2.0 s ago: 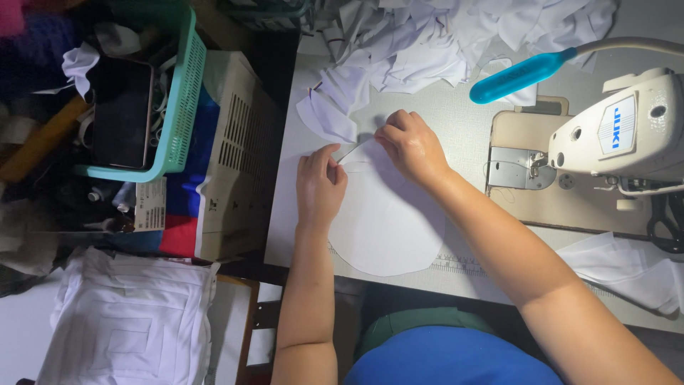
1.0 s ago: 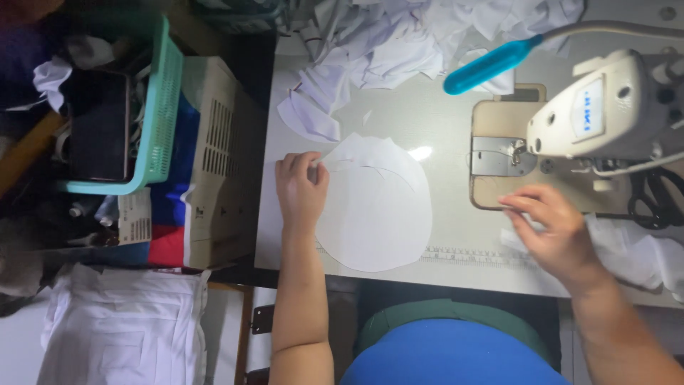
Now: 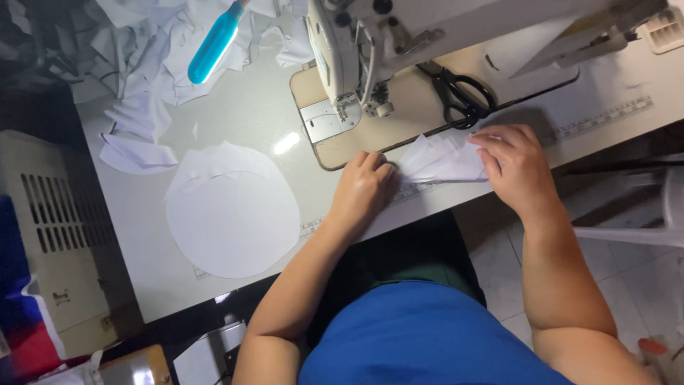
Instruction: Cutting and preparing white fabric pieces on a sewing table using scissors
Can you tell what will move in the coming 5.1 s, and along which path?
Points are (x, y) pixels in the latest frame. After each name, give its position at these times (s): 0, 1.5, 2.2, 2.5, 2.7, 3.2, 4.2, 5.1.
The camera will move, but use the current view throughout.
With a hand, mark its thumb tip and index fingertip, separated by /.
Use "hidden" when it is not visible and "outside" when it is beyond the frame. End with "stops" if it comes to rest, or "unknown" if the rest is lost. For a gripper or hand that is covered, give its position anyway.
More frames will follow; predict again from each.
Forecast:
black tailor scissors: (454, 91) (452, 94) (476, 151) (459, 262) (445, 246) (431, 230) (432, 224) (463, 84)
long white fabric scrap: (440, 160) (402, 176) (396, 176) (401, 175) (405, 177) (409, 176) (402, 182) (389, 184)
left hand: (392, 181)/(390, 174) (331, 160)/(316, 139) (342, 186)/(340, 193) (349, 189)/(350, 193) (357, 198)/(358, 201) (367, 213)/(368, 212) (363, 226)/(363, 224) (351, 219)/(349, 221)
right hand: (478, 149)/(471, 139) (470, 122)/(470, 106) (502, 185)/(490, 174) (507, 293)/(471, 288) (478, 274)/(451, 273) (459, 256)/(440, 257) (446, 253)/(439, 235) (466, 112)/(477, 91)

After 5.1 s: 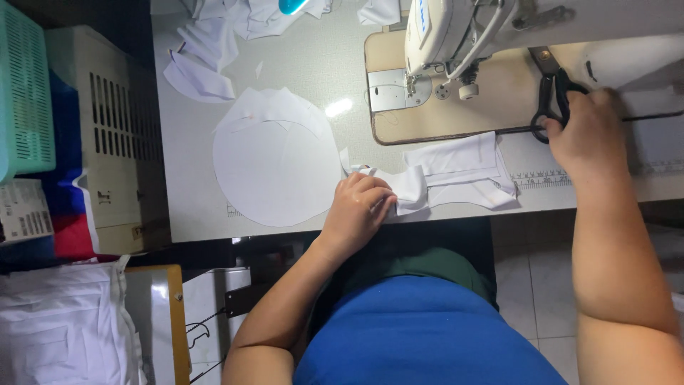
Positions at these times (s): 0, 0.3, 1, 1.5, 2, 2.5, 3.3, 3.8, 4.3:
black tailor scissors: (553, 88) (552, 91) (544, 102) stops
curved white fabric piece: hidden hidden (407, 186) (412, 174) (416, 162) (388, 142) (151, 146) (222, 194) (220, 199)
left hand: (393, 198)/(391, 199) (395, 198)/(392, 199) (398, 193)/(397, 192) (429, 195)/(422, 186) (418, 172)/(424, 167) (409, 155)/(412, 137) (238, 125)/(239, 122) (267, 213)/(274, 200) (268, 226)/(273, 214)
right hand: (546, 118)/(565, 99) (547, 122)/(567, 96) (423, 187)/(423, 184) (441, 176)/(441, 175) (457, 156)/(453, 157) (459, 132)/(453, 129) (293, 121)/(295, 120) (306, 190)/(302, 196) (304, 206)/(303, 212)

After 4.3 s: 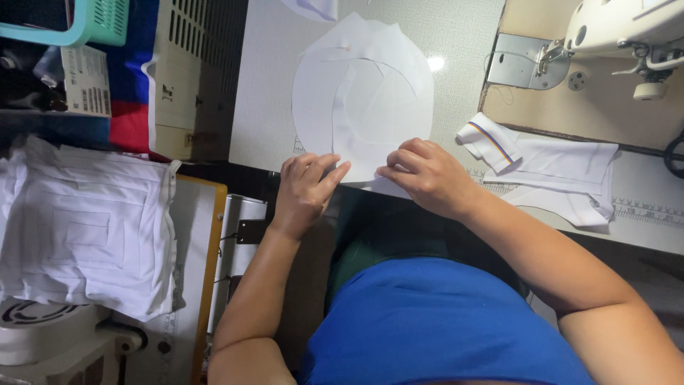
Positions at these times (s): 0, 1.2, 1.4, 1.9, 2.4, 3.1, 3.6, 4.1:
curved white fabric piece: (358, 139) (373, 159) stops
white fabric piece with striped trim: (488, 143) (510, 155) (522, 169) (516, 162) (477, 158) (388, 133) (377, 149) (368, 155)
left hand: (337, 175)/(348, 164) (454, 175)/(473, 140) (512, 196)/(516, 130) (480, 166)/(484, 150) (449, 170)/(451, 144) (337, 108)/(350, 95) (326, 133)/(342, 132) (316, 135)/(333, 132)
right hand: (389, 166)/(386, 172) (538, 155)/(524, 163) (566, 169)/(548, 194) (544, 160)/(533, 159) (533, 151)/(526, 148) (442, 136)/(435, 136) (414, 174)/(406, 174) (404, 180)/(397, 180)

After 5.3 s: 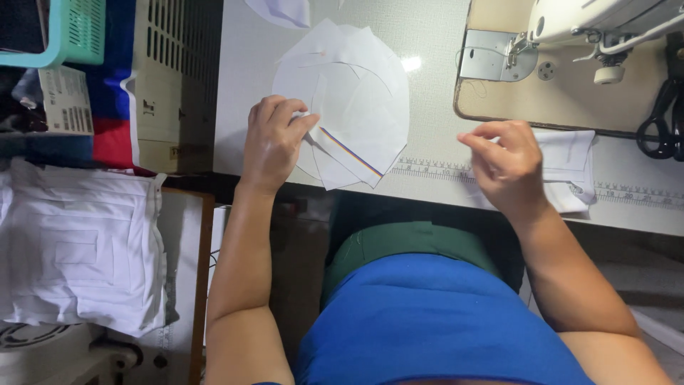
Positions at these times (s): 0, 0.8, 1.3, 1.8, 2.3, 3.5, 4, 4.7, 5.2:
black tailor scissors: (668, 112) (668, 112) (668, 112) (668, 112) (668, 112) (668, 112) (668, 112) (683, 97) (665, 164)
long white fabric scrap: (561, 169) (561, 169) (561, 169) (561, 169) (561, 169) (544, 176) (511, 150) (522, 145) (526, 144)
white fabric piece with striped trim: (353, 152) (379, 142) (380, 140) (374, 137) (415, 128) stops
left hand: (302, 119)/(313, 119) (299, 126)/(303, 121) (273, 119)/(296, 93) (278, 104)/(291, 99) (266, 117)/(281, 86) (496, 147)/(510, 155) (455, 111)/(474, 118) (439, 106)/(432, 71) (429, 104)/(436, 76)
right hand: (478, 141)/(460, 138) (574, 137)/(558, 127) (579, 142)/(563, 128) (607, 139)/(592, 124) (626, 133)/(613, 122) (555, 143)/(548, 138) (506, 175)/(514, 168) outside (668, 216)/outside

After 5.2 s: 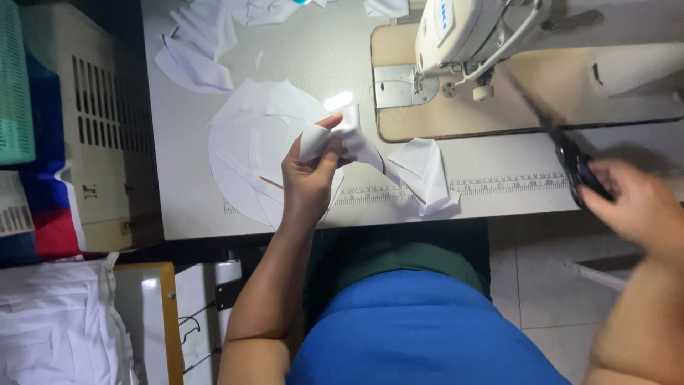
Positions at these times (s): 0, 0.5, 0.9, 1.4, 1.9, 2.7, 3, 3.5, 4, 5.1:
black tailor scissors: (566, 150) (477, 200) (526, 181) (565, 113) (554, 98) (562, 102) stops
long white fabric scrap: (411, 171) (428, 177) (409, 178) stops
white fabric piece with striped trim: (340, 139) (363, 155) (349, 157) (337, 183) (297, 204) (296, 162) (307, 145) (303, 136) (303, 129) (302, 125)
left hand: (339, 144)/(339, 120) (365, 160)/(369, 137) (351, 163)/(352, 142) (317, 171)/(341, 159) (295, 206)/(299, 185) (274, 146)/(259, 146) (277, 122)/(268, 141) (270, 116)/(261, 120) (260, 118)/(253, 118) (245, 118)/(236, 118)
right hand: (583, 194)/(591, 169) (504, 256)/(508, 197) (547, 226)/(555, 187) (565, 156)/(584, 144) (568, 134)/(588, 105) (320, 149)/(317, 145) (331, 126)/(330, 112) (327, 113)/(325, 93) (324, 102)/(321, 83) (318, 93)/(315, 73)

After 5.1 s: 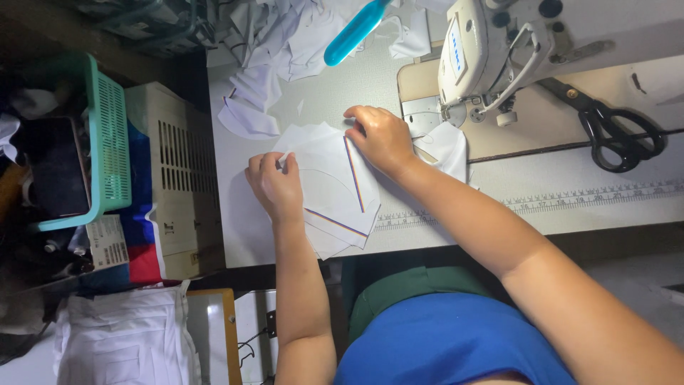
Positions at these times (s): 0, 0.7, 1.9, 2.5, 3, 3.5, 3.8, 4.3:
long white fabric scrap: (445, 150) (442, 159) (541, 183) (486, 179) (467, 174) (482, 198) stops
thin white fabric piece: hidden hidden hidden (476, 182) (454, 167) (423, 166) (357, 184) (353, 206)
left hand: (288, 159)/(281, 159) (396, 179)/(396, 170) (435, 176)/(437, 181) (439, 186)/(452, 178) (420, 161)/(418, 160) (380, 174)/(378, 163) (314, 212)/(325, 203) (325, 222)/(332, 210)
right hand: (349, 131)/(346, 116) (450, 193)/(454, 180) (593, 142)/(585, 135) (515, 182)/(516, 173) (484, 152)/(486, 145) (469, 158)/(468, 154) (399, 159)/(389, 162) (349, 185)/(351, 181)

